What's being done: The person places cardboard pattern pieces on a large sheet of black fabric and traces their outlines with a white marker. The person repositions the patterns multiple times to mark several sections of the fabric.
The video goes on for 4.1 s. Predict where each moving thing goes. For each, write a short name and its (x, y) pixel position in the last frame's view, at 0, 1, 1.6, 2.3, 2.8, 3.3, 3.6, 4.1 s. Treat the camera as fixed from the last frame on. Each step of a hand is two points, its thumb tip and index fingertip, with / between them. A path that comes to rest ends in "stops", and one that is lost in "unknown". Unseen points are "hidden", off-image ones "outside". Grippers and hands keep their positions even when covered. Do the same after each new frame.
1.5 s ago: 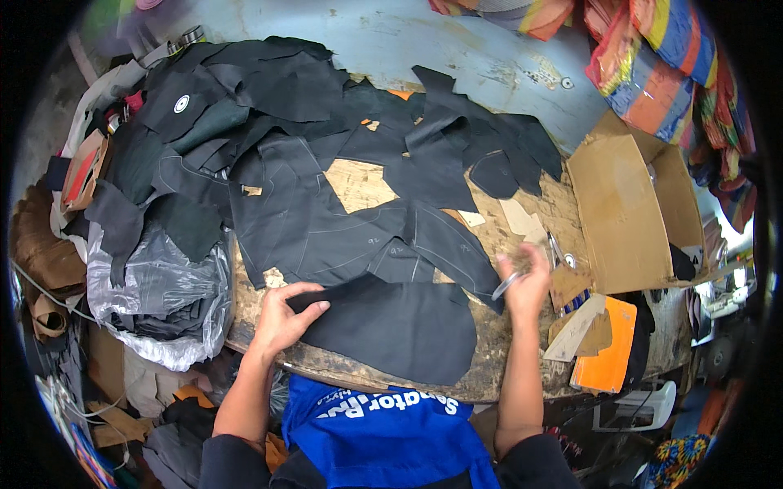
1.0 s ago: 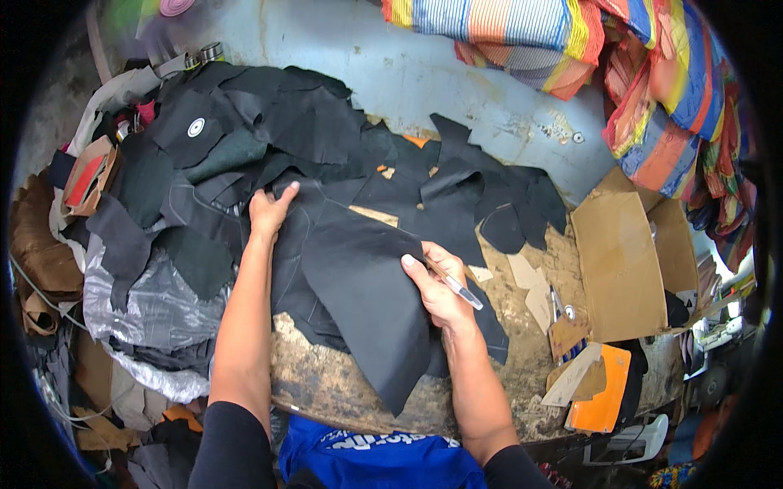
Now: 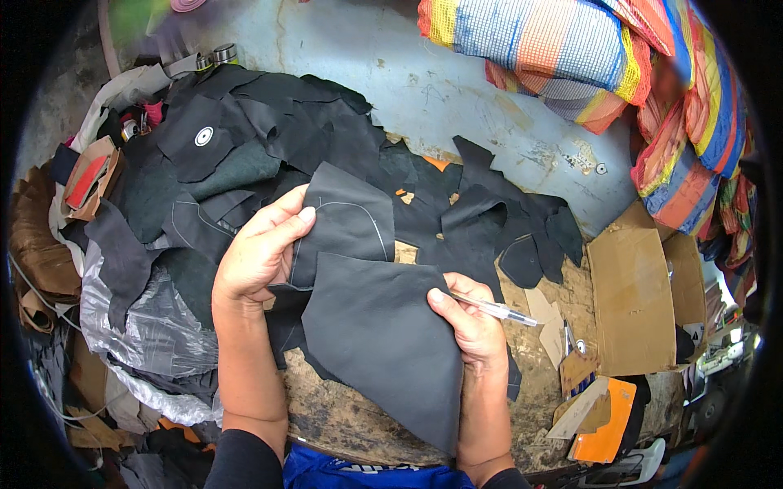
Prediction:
white marking pen: (493, 309) (450, 375) (486, 289) (613, 377) (594, 448) (537, 429) (495, 425) (504, 416)
broad black fabric piece: (385, 340) (400, 368) (404, 332) (371, 266) stops
small black fabric piece with traced outline: (345, 222) (319, 210) stops
T-shaped black fabric piece: (471, 235) (471, 235) (468, 254) (537, 338) (513, 401) (419, 400) (416, 399) (421, 412)
left hand: (313, 210)/(334, 183) (299, 196)/(267, 148) (365, 303)/(378, 279) (433, 333)/(504, 282) (383, 297)/(382, 272) (312, 373)/(298, 346) (305, 384)/(300, 364) (318, 407)/(307, 380)
right hand: (429, 293)/(423, 286) (411, 331)/(413, 323) (486, 274)/(496, 275) (582, 343)/(609, 329) (576, 430)/(591, 424) (518, 417)/(534, 407) (475, 406)/(501, 397) (477, 389)/(491, 390)

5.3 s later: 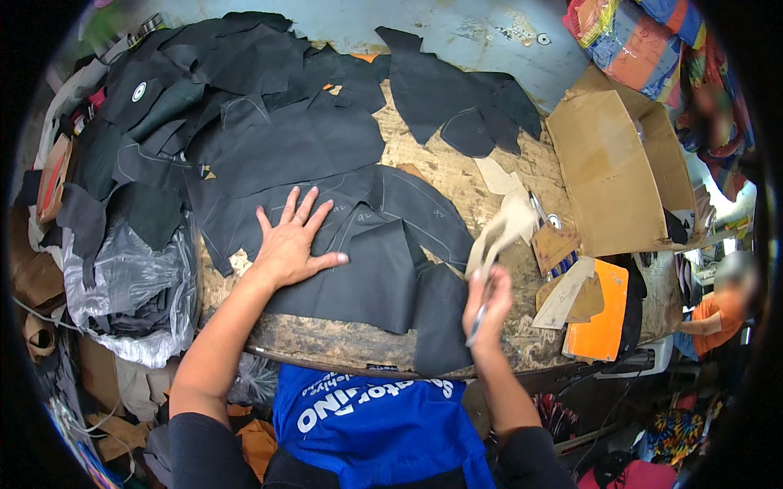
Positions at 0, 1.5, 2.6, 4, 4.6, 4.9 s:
white marking pen: (480, 313) (501, 300) (504, 314) (459, 338) (501, 330) (418, 260)
broad black fabric piece: (300, 147) (300, 147) (300, 147) (300, 147) (283, 97) (293, 97)
T-shaped black fabric piece: (367, 284) (409, 293) (409, 303) stops
slotted cardboard pattern: (502, 232) (498, 254) (490, 251) (452, 271) (435, 299) (408, 280)
stack of traced black fabric pieces: (321, 202) (321, 202) (321, 202) (313, 168) (279, 137) (295, 154)
left hand: (348, 259)/(331, 201) (403, 230)/(399, 207) (298, 327)/(288, 312) (367, 224)/(356, 195) (344, 78)/(342, 105) (358, 102)/(370, 118)
right hand: (479, 266)/(484, 265) (502, 274)/(508, 272) (504, 284)/(508, 278) (454, 304)/(467, 300) (460, 312)/(474, 291) (411, 250)/(416, 228)

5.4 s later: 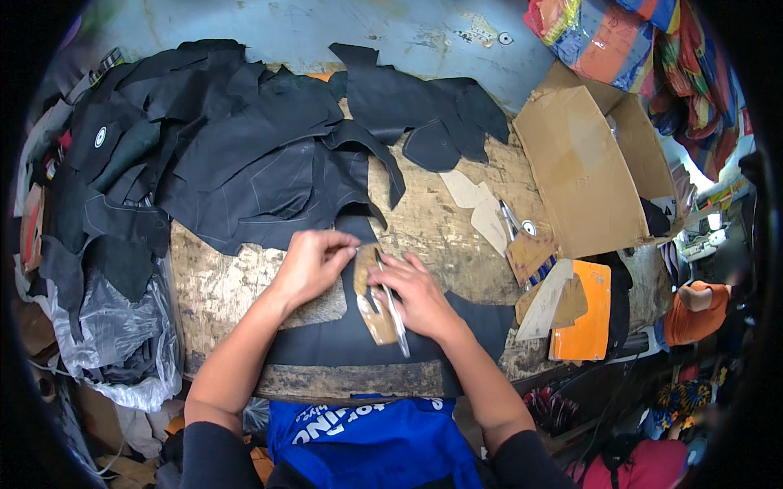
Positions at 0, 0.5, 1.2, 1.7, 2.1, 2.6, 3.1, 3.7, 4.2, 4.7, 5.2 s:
white marking pen: (394, 309) (381, 280) (462, 236) (447, 285) (426, 284) (402, 266) (372, 203) (383, 197) (371, 213) (447, 297) (422, 307)
slotted cardboard pattern: (373, 297) (366, 271) (368, 274) (364, 281) stops
stack of traced black fabric pieces: (275, 189) (266, 174) (275, 168) stops
left hand: (350, 246)/(351, 236) (338, 173)/(336, 147) (363, 302)/(344, 252) (363, 299)/(343, 249) unknown
right hand: (377, 296)/(374, 282) (365, 271)/(363, 255) (425, 227)/(412, 216) (404, 294)/(402, 290) (386, 303)/(387, 303) (369, 290)/(372, 288) (346, 230)/(352, 229) (355, 210)/(362, 213) (362, 216)/(366, 216) (406, 307)/(408, 305) (388, 310)/(392, 307)

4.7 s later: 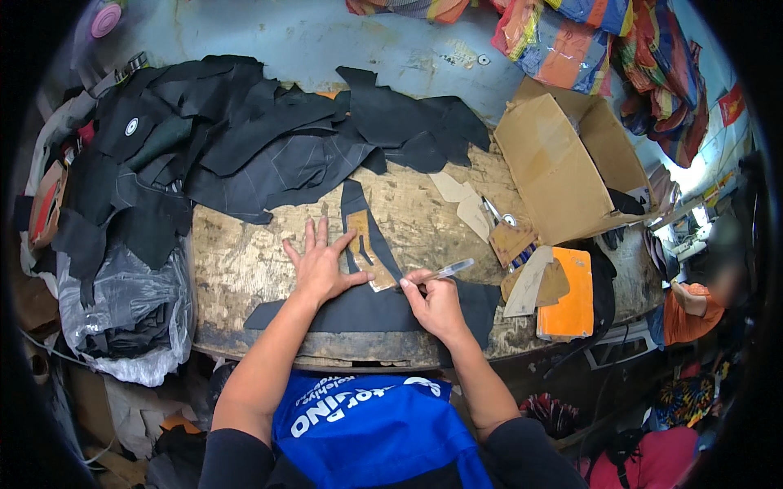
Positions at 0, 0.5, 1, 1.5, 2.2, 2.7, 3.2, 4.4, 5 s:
white marking pen: (438, 274) (416, 283) (426, 265) (407, 249) (390, 191) (428, 246) (390, 350) (432, 334) (440, 321)
slotted cardboard pattern: (367, 252) (367, 252) (367, 252) (367, 252) (367, 252) (367, 252) (358, 328) (373, 326) (374, 311)
right hand: (402, 283)/(404, 283) (386, 285)/(390, 284) (398, 276)/(402, 282) (391, 270)/(397, 273) (359, 206)/(360, 209) (401, 228)/(398, 223) (366, 344)/(373, 323) (403, 339)/(405, 316) (413, 311)/(424, 290)

